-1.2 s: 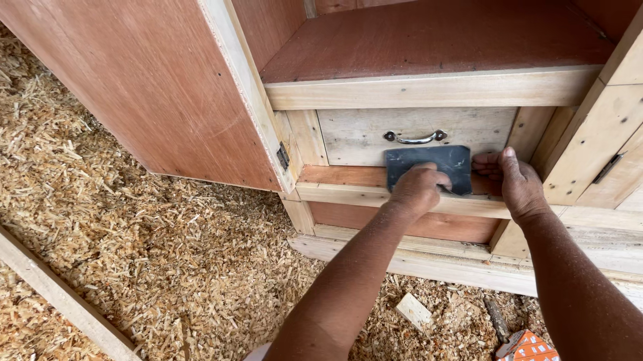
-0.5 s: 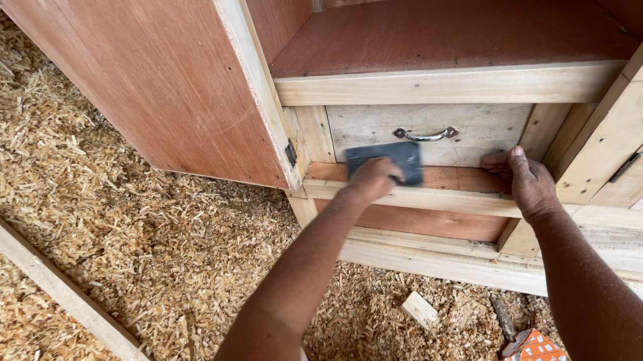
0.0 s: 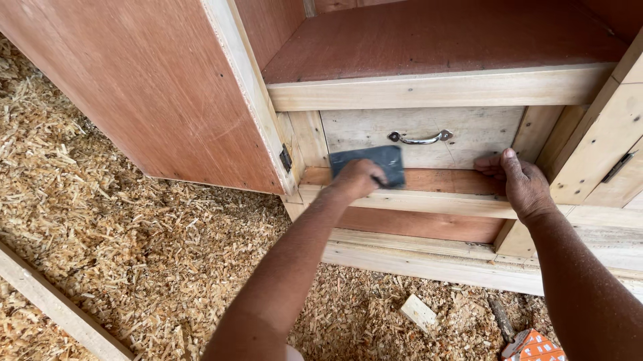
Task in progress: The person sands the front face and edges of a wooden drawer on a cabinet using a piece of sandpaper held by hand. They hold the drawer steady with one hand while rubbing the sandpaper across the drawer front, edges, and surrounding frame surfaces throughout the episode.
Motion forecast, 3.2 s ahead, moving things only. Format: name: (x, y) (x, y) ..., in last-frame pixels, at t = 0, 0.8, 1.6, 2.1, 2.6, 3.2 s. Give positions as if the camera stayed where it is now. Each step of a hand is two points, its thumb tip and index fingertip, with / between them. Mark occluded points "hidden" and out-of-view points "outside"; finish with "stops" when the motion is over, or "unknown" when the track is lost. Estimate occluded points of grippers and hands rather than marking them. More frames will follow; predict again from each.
dark gray sandpaper sheet: (368, 164) (334, 164) (342, 181) (367, 192) (390, 201) (398, 196)
left hand: (381, 187)/(387, 184) (343, 185)/(350, 183) (364, 208)/(367, 180) (364, 212)/(397, 203) (391, 220)/(425, 214) (403, 222)/(426, 204)

